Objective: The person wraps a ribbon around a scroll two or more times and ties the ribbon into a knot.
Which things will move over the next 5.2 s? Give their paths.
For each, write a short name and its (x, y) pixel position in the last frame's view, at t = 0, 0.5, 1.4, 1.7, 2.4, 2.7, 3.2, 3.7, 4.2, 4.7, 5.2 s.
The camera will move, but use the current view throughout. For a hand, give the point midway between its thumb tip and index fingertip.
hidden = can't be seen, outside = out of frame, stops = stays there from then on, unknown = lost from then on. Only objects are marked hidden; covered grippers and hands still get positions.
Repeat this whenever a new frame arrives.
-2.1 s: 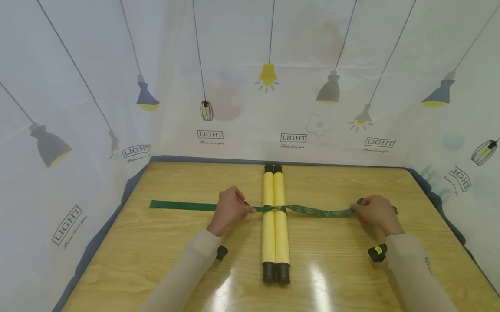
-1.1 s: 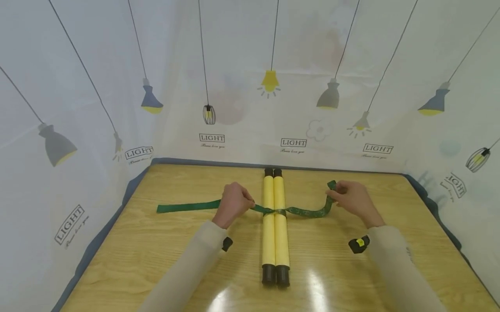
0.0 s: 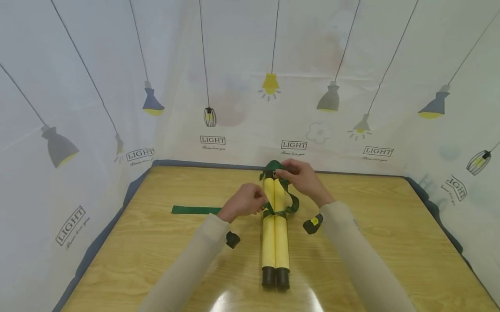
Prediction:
left hand: (266, 199) (269, 200) (274, 196) (264, 188) (261, 196) (255, 193) (255, 189) (257, 197) (269, 212) (278, 226) (269, 202)
right hand: (276, 172) (281, 185) (271, 201) (274, 203) (276, 204) (277, 204) (279, 203) (278, 202) (277, 201) stops

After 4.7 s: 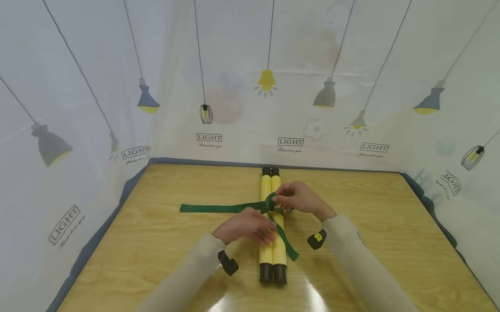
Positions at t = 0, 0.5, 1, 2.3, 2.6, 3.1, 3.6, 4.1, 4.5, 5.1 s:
left hand: (275, 223) (266, 199) (270, 196) (261, 193) (259, 192) (257, 190) (254, 191) (255, 190) (265, 191) (275, 211)
right hand: (273, 198) (271, 197) (271, 196) (288, 234) (300, 234) (322, 240) (335, 247) (327, 232) (314, 219) (286, 197)

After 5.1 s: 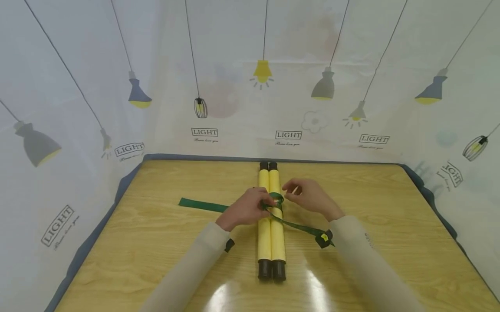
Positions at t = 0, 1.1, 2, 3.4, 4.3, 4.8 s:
left hand: (273, 207) (273, 204) (269, 197) (268, 193) (257, 196) (253, 197)
right hand: (284, 192) (276, 196) (276, 195) (276, 199) (286, 196) (296, 199)

